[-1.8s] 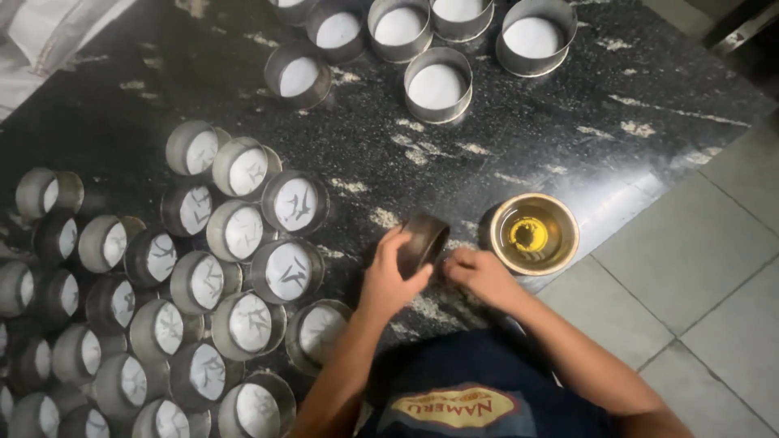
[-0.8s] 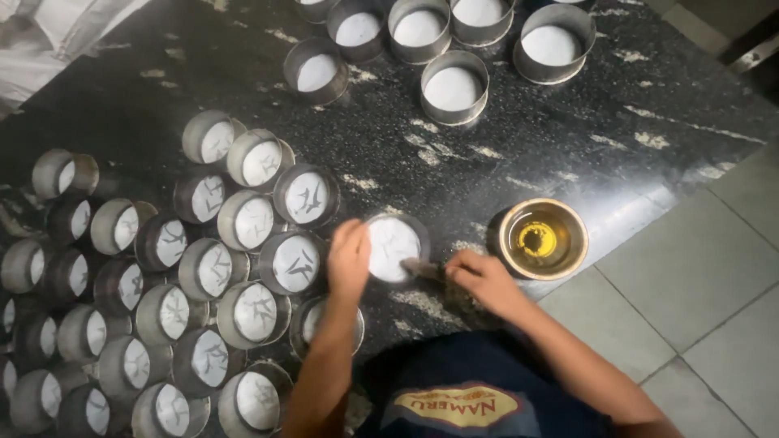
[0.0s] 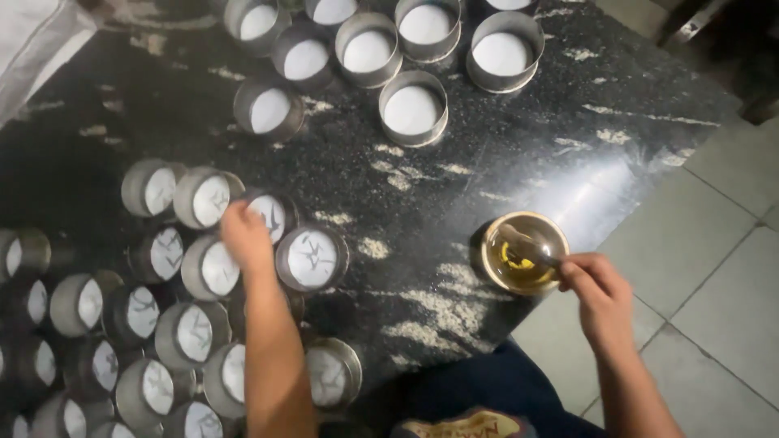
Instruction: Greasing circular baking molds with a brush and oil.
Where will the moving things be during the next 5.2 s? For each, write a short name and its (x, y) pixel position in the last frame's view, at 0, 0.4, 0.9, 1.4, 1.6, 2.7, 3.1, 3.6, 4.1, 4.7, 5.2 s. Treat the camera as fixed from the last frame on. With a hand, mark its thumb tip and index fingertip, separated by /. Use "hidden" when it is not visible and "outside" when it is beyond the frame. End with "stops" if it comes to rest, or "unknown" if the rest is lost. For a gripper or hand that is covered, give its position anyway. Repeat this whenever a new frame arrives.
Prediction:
pastry brush: (533, 251) (557, 278) (538, 279) (556, 287) (555, 278) (472, 293) (471, 282) (457, 307) (457, 290) (465, 297) (465, 279)
dark round metal mold: (269, 108) (289, 146) (431, 198) (451, 252) (455, 258) (470, 290) (466, 285) (452, 292) (444, 308) (449, 298) (457, 288)
left hand: (251, 212)/(243, 203) (325, 174)/(304, 159) (398, 218)/(392, 205) (407, 260)/(398, 265) (411, 259)/(397, 258) (460, 304)/(435, 263) (456, 292)/(437, 256) (448, 285)/(423, 255) (439, 295)/(415, 262) (447, 302)/(422, 277) (460, 302)/(441, 266)
right hand: (569, 268)/(562, 265) (587, 300)/(584, 294) (555, 303)/(557, 292) (572, 307)/(572, 298) (572, 307)/(574, 297) (481, 305)/(478, 303) (479, 290)/(479, 286) (468, 322)/(464, 318) (465, 310)/(465, 298) (474, 308)/(472, 302) (476, 295)/(479, 290)

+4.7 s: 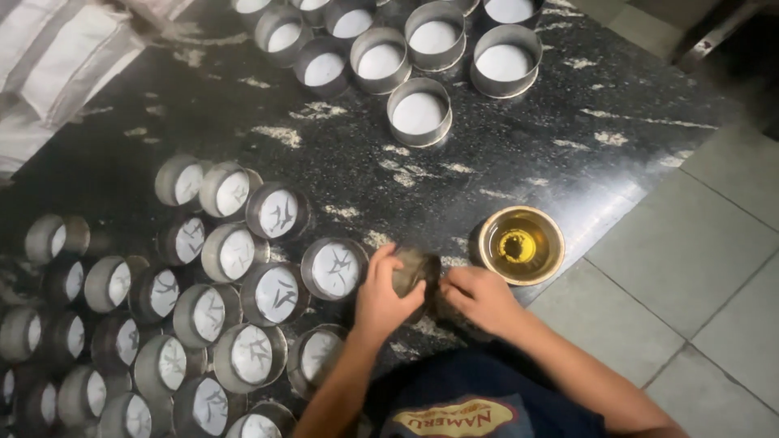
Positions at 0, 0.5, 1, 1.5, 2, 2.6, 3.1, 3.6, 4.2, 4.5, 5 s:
pastry brush: (439, 281) (445, 266) (436, 289) (433, 274) (439, 281) (464, 265) (537, 258) (548, 276) (552, 266) (552, 264) (489, 269)
dark round metal mold: (415, 274) (422, 264) (417, 271) (410, 279) (409, 281) (411, 264) (336, 203) (343, 185) stops
light round metal mold: (419, 112) (419, 112) (419, 112) (419, 112) (419, 112) (419, 112) (419, 112) (437, 117) (437, 225) (433, 232) (456, 247)
left hand: (422, 285)/(400, 259) (433, 285)/(417, 249) (424, 276)/(406, 249) (414, 283)/(390, 252) (417, 286)/(387, 262) (382, 259)/(380, 241) (321, 222)/(298, 204) (435, 167)/(430, 135) (406, 234)/(391, 225) (404, 242)/(392, 246) (455, 244)/(440, 219)
right hand: (447, 292)/(446, 286) (453, 283)/(457, 278) (444, 303)/(445, 299) (442, 288)/(445, 283) (448, 293)/(447, 291) (497, 263)/(489, 264) (574, 271)/(567, 271) (567, 306)/(570, 299) (577, 306)/(578, 299) (572, 303)/(574, 295) (515, 291)/(515, 283)

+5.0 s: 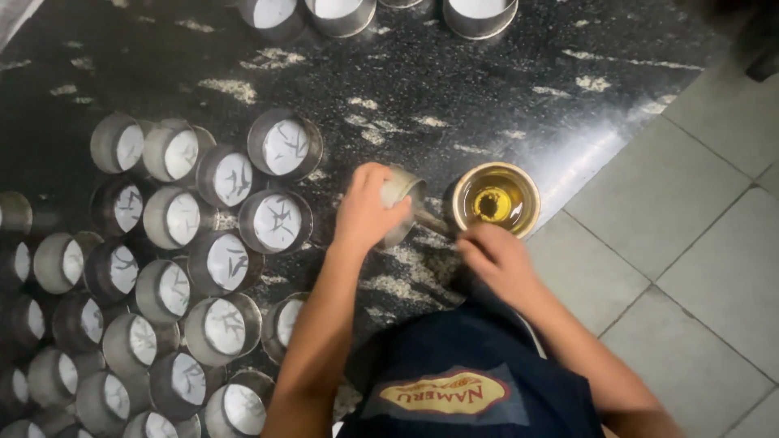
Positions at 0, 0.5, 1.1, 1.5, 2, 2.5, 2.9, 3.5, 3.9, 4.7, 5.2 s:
pastry brush: (438, 225) (417, 219) (407, 236) (401, 255) (398, 234) (400, 236) (400, 227) (399, 232) (398, 237) (402, 260) (433, 230)
light round metal mold: (399, 204) (385, 213) (375, 227) (377, 236) (374, 232) (374, 238) (379, 231) (378, 235) (376, 241) (376, 250) (325, 269)
left hand: (405, 201)/(388, 177) (392, 229)/(370, 193) (387, 238)/(363, 208) (384, 234)/(364, 206) (382, 237)/(358, 206) (378, 239)/(349, 217) (384, 241)/(363, 207) (388, 241)/(368, 206) (384, 242)/(360, 211) (374, 244)/(354, 221) (289, 262)/(255, 254)
right hand: (463, 245)/(464, 238) (422, 230)/(427, 228) (414, 242)/(419, 240) (408, 256)/(412, 255) (403, 244)/(407, 235) (404, 250)/(408, 245) (404, 243)/(409, 238) (408, 248)/(409, 246) (403, 247)/(407, 239) (413, 262)/(414, 261) (467, 226)/(460, 229)

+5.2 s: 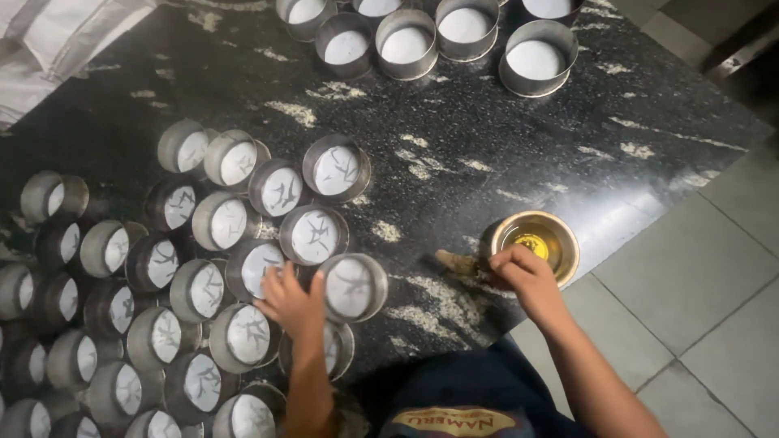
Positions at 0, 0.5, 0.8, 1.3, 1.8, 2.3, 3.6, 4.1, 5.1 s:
pastry brush: (467, 264) (487, 250) (480, 255) (482, 256) (510, 250) (536, 252) (535, 263) (455, 245) (443, 267)
light round metal mold: (353, 287) (304, 282) stops
dark round metal mold: (344, 46) (344, 46) (344, 46) (347, 98) (401, 145) (394, 183) (433, 234) (433, 240) (423, 260)
left hand: (321, 275)/(291, 262) (261, 237)/(240, 228) (324, 133)/(317, 120) (356, 103)/(357, 114) (374, 153)/(374, 141) (374, 196)/(363, 199) (443, 215)/(429, 193) (439, 238)/(430, 209) (431, 254)/(413, 227)
right hand: (501, 265)/(494, 267) (522, 260)/(517, 261) (517, 267)/(512, 266) (517, 270)/(514, 270) (532, 273)/(535, 272) (551, 277)/(554, 273) (541, 283)/(544, 279) (460, 257)/(460, 253) (449, 277)/(453, 269)

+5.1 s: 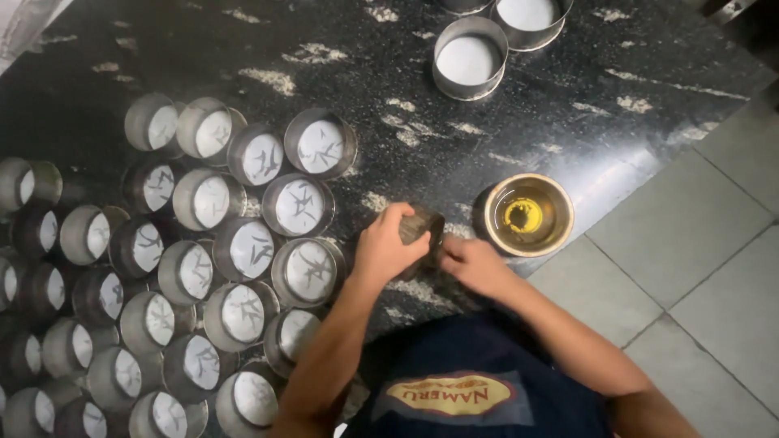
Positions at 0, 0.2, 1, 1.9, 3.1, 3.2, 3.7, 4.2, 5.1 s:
pastry brush: (439, 249) (444, 236) (443, 242) (431, 253) (392, 162) (378, 171) (337, 196) (328, 204) (518, 251)
dark round metal mold: (298, 206) (298, 206) (298, 206) (298, 206) (298, 206) (298, 206) (298, 206) (298, 206) (275, 209)
light round metal mold: (308, 271) (308, 271) (308, 271) (308, 271) (308, 271) (308, 271) (308, 271) (308, 271) (290, 272)
dark round metal mold: (420, 240) (418, 228) (418, 229) (406, 237) (377, 230) (377, 230) (377, 230) (377, 230) (345, 228)
dark round metal mold: (248, 249) (248, 249) (248, 249) (248, 249) (248, 249) (248, 249) (248, 249) (248, 249) (223, 249)
left hand: (427, 238)/(408, 212) (423, 236)/(405, 203) (426, 245)/(407, 216) (409, 240)/(394, 207) outside outside outside outside (308, 235)/(291, 219)
right hand: (446, 258)/(450, 250) (448, 246)/(447, 244) (450, 254)/(447, 253) (436, 260)/(443, 261) (395, 178)/(401, 172) (387, 185)/(390, 179) (348, 207)/(355, 198) (339, 211)/(348, 202) (548, 279)/(547, 274)

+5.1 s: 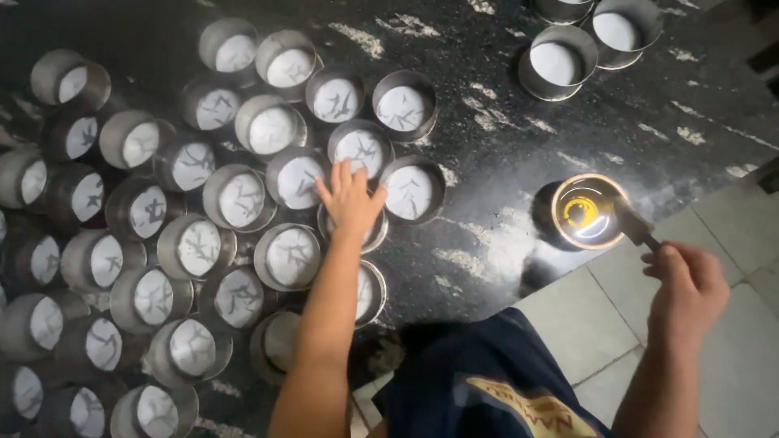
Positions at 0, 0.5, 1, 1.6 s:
pastry brush: (635, 226) (633, 234) (663, 204) (673, 191)
dark round metal mold: (360, 151) (310, 135) (368, 116) (368, 116)
light round metal mold: (355, 223) (307, 205) (348, 182) (348, 182)
dark round metal mold: (413, 190) (357, 174) (400, 159) (400, 159)
dark round metal mold: (298, 180) (252, 160) (314, 139) (314, 139)
light round metal mold: (357, 292) (357, 292) (369, 279) (348, 313)
light round metal mold: (288, 255) (264, 259) (297, 236) (306, 265)
left hand: (383, 187)/(364, 168) (327, 165)/(299, 149) (360, 240)/(330, 234) (344, 291)/(306, 307)
right hand: (668, 253)/(663, 249) (667, 259)/(663, 256) (686, 224)/(680, 221) (685, 208)/(684, 202)

